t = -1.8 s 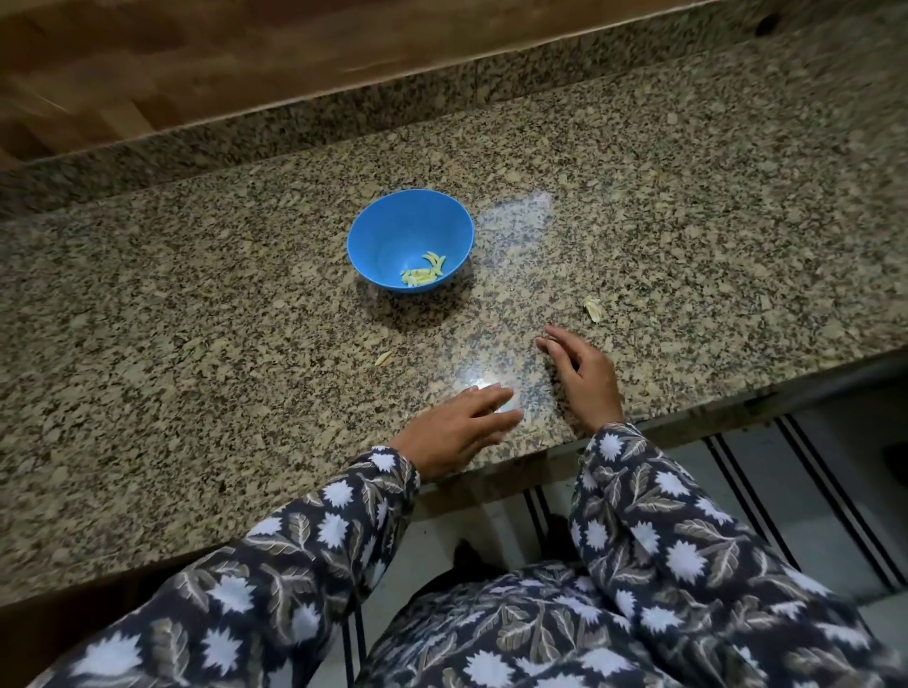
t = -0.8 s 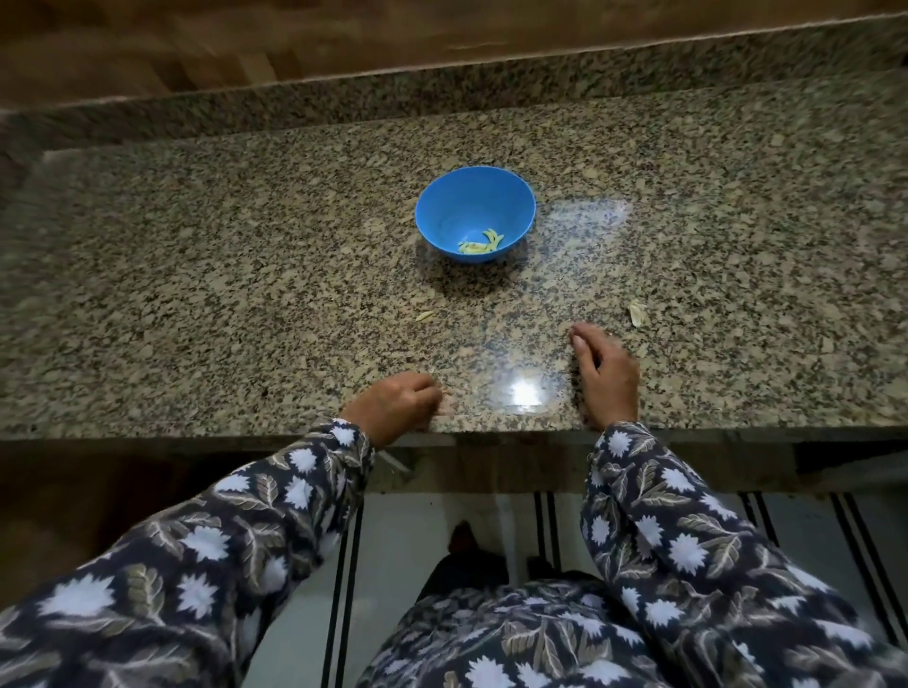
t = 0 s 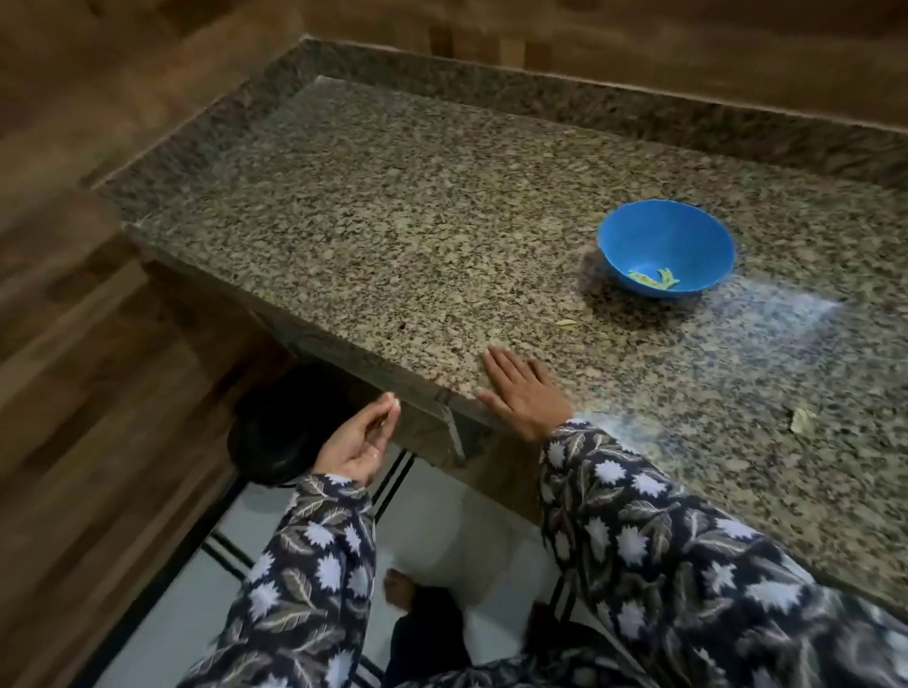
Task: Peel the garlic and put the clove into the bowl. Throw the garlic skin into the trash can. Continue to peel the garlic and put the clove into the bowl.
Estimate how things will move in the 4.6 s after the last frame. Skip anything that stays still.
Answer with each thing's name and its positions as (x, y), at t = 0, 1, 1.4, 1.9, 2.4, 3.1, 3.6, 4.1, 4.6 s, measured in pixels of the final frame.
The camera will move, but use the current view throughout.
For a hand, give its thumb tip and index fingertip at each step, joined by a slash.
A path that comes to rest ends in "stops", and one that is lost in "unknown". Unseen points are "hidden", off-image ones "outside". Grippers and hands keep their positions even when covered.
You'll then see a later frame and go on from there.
bits of papery garlic skin: (390, 399) (402, 397) (218, 438) (144, 441) (260, 449) hidden hidden hidden hidden
left hand: (392, 402)/(393, 397) (401, 399)/(400, 393) (220, 436)/(223, 431) (141, 442)/(143, 437) (255, 456)/(269, 459) (256, 430)/(248, 432) (275, 422)/(280, 418) (226, 401)/(230, 399) (480, 359)/(488, 344)
right hand: (479, 387)/(485, 347) (513, 396)/(513, 391) (278, 418)/(280, 415) (222, 423)/(226, 424) (270, 417)/(272, 419) (283, 396)/(269, 420) (271, 403)/(261, 426) (238, 387)/(237, 392) (528, 358)/(528, 350)

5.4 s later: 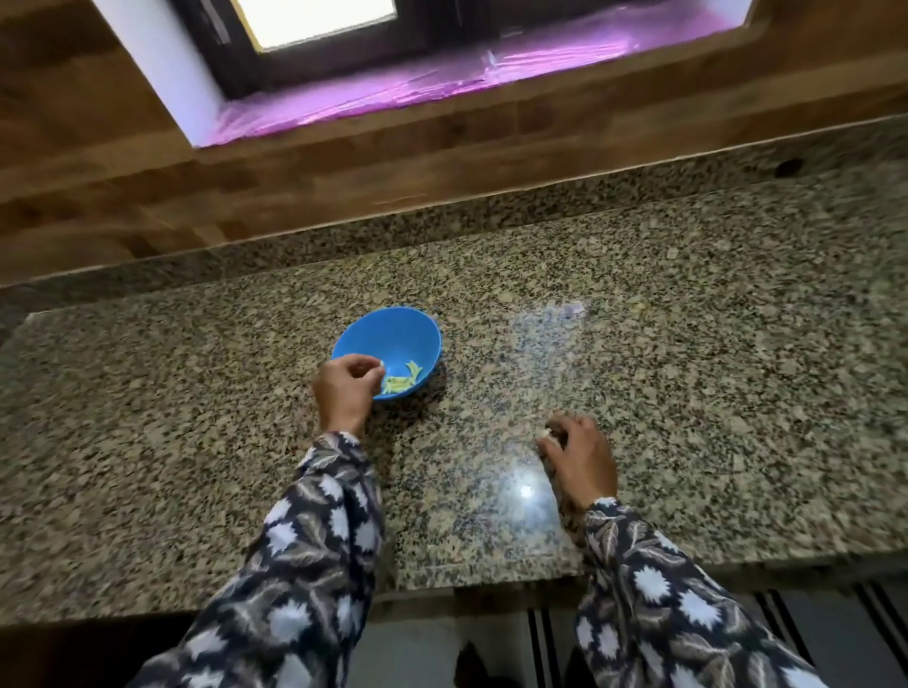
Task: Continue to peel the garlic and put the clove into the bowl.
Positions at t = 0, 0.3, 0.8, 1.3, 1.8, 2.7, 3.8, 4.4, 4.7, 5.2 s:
cluster of unpeeled garlic cloves: (549, 434) (532, 433) (481, 416) (479, 415) (487, 429) hidden (577, 439) stops
left hand: (382, 370)/(378, 366) (369, 365)/(366, 358) (489, 428)/(489, 415) (480, 421)/(481, 404) (484, 449)/(486, 438) (466, 454)/(454, 450) (471, 439)/(473, 440) (465, 437)/(471, 446) (467, 435)/(471, 437) (466, 432)/(467, 435)
right hand: (539, 433)/(550, 415) (526, 432)/(532, 425) (494, 423)/(493, 415) (493, 418)/(488, 410) (495, 431)/(492, 425) (565, 422)/(573, 404) (478, 449)/(477, 444) (479, 437)/(480, 424) stops

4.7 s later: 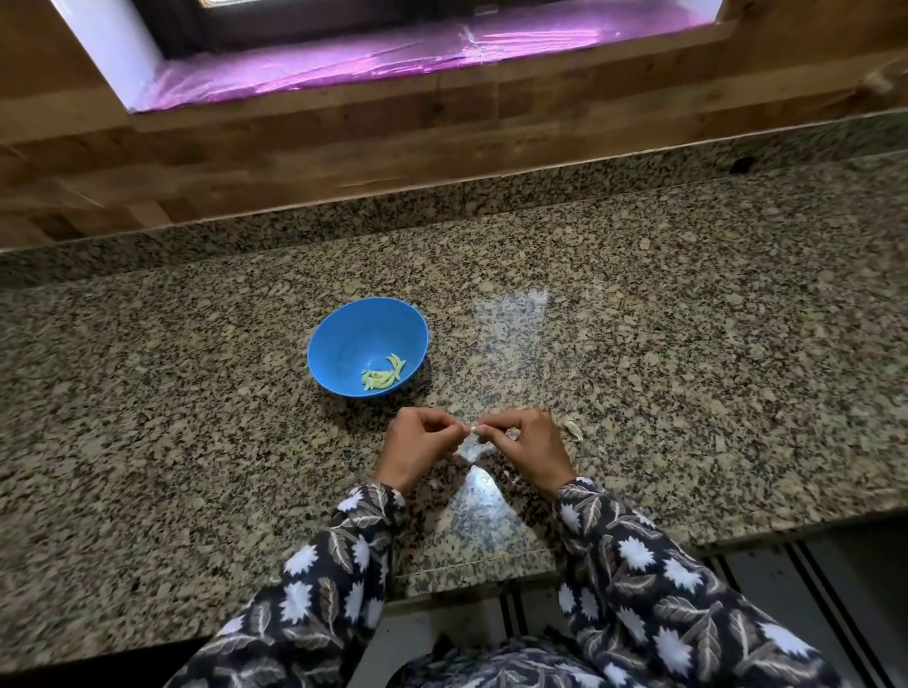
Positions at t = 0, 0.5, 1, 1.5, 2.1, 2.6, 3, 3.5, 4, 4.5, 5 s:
small garlic clove: (472, 428) (473, 430) (476, 446) (478, 446) (476, 451) (469, 453) (415, 439) (397, 448) stops
bits of papery garlic skin: hidden hidden hidden hidden hidden hidden (480, 475) (480, 475) (515, 469) (548, 463) (420, 501)
left hand: (464, 431)/(469, 432) (463, 427)/(464, 430) (467, 449)/(467, 440) (472, 446)/(472, 426) (469, 449)/(455, 430) (463, 455)/(445, 443) (417, 435)/(406, 424) (443, 434)/(447, 406) (547, 468)/(545, 429) (536, 481)/(550, 458) (409, 529)/(421, 510)
right hand: (476, 428)/(478, 414) (474, 428)/(476, 416) (481, 443)/(479, 441) (480, 443)/(477, 447) (485, 454)/(479, 453) (478, 457)/(469, 458) (497, 427)/(489, 443) (533, 439)/(527, 441) (593, 452)/(588, 450) (572, 468)/(567, 464) (485, 447)/(478, 449)

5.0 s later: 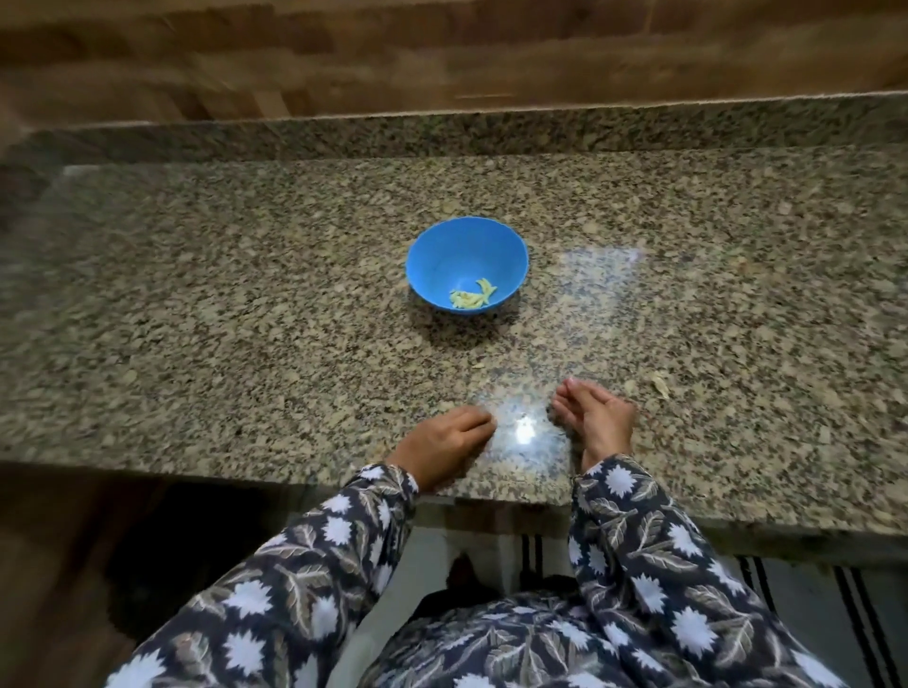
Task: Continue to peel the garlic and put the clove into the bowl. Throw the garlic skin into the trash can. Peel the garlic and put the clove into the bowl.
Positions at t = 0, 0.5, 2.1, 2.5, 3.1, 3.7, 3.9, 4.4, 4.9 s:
small garlic clove: (480, 367) hidden hidden hidden hidden hidden hidden hidden (457, 262)
bits of papery garlic skin: (491, 420) hidden (104, 601) (147, 591) hidden hidden hidden hidden hidden
left hand: (477, 442)/(491, 428) (438, 434)/(437, 429) (78, 621)/(92, 607) (131, 595)/(135, 596) (99, 604)/(100, 588) (163, 523)/(171, 506) (309, 459)/(315, 440) (486, 372)/(484, 363) (453, 266)/(447, 257)
right hand: (568, 382)/(560, 382) (487, 411)/(485, 412) (119, 568)/(125, 572) (135, 575)/(152, 571) (115, 573)/(125, 573) (212, 490)/(206, 487) (402, 442)/(399, 435) (695, 379)/(702, 367) (653, 376)/(655, 363)

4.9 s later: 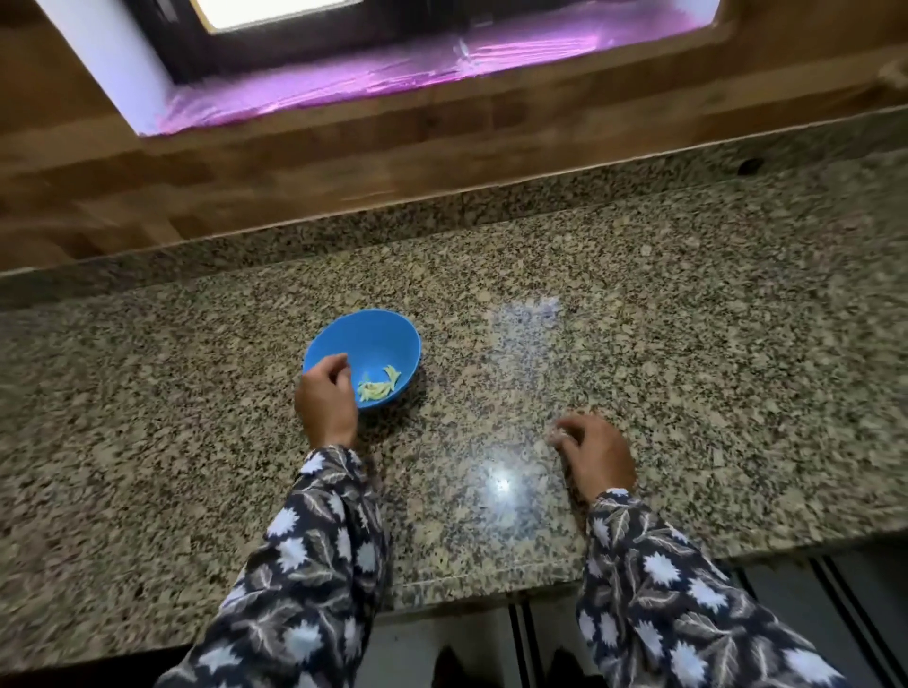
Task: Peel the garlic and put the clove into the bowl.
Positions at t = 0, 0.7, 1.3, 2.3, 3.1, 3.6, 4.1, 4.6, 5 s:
cluster of unpeeled garlic cloves: (559, 433) (475, 439) (480, 458) hidden (571, 455) stops
left hand: (345, 365)/(340, 356) (477, 448)/(475, 437) (469, 443)/(473, 445) (451, 459)/(447, 459) (462, 450)/(455, 456) (445, 443)/(446, 454) (450, 438)/(449, 431) (441, 453)/(446, 454) (448, 459)/(448, 457)
right hand: (556, 433)/(558, 419) (481, 436)/(477, 434) (487, 451)/(489, 443) (530, 426)/(528, 400) (459, 458)/(452, 450) (451, 448)/(450, 438) (459, 443)/(451, 451) (466, 453)/(464, 433) (451, 458)/(453, 460)

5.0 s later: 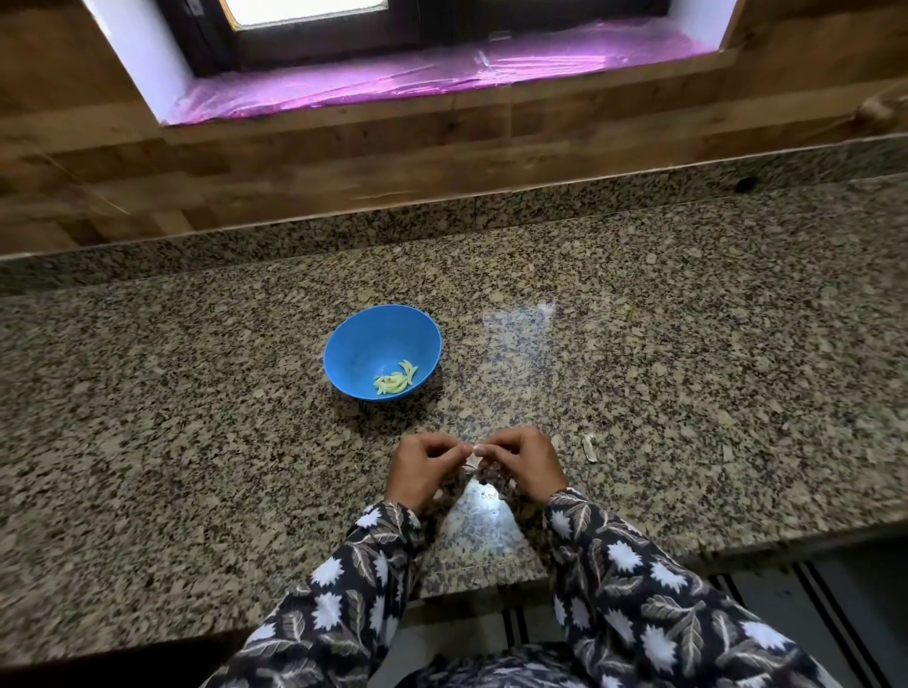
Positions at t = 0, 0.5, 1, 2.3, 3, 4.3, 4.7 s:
small garlic clove: (474, 450) (473, 450) (474, 448) (476, 447) (479, 451) (397, 455) (397, 455)
bits of papery garlic skin: hidden hidden hidden (482, 467) (486, 471) (499, 493) (499, 493)
left hand: (471, 450)/(470, 449) (466, 436)/(473, 438) (470, 449)/(468, 429) (464, 448)/(457, 431) (470, 452)/(462, 430) (480, 467)/(479, 465) (482, 472)/(441, 435)
right hand: (473, 450)/(474, 452) (469, 447)/(473, 444) (476, 446)/(469, 449) (485, 449)/(481, 444) (492, 448)/(480, 459) (527, 459)/(525, 460) (554, 469)/(554, 468)

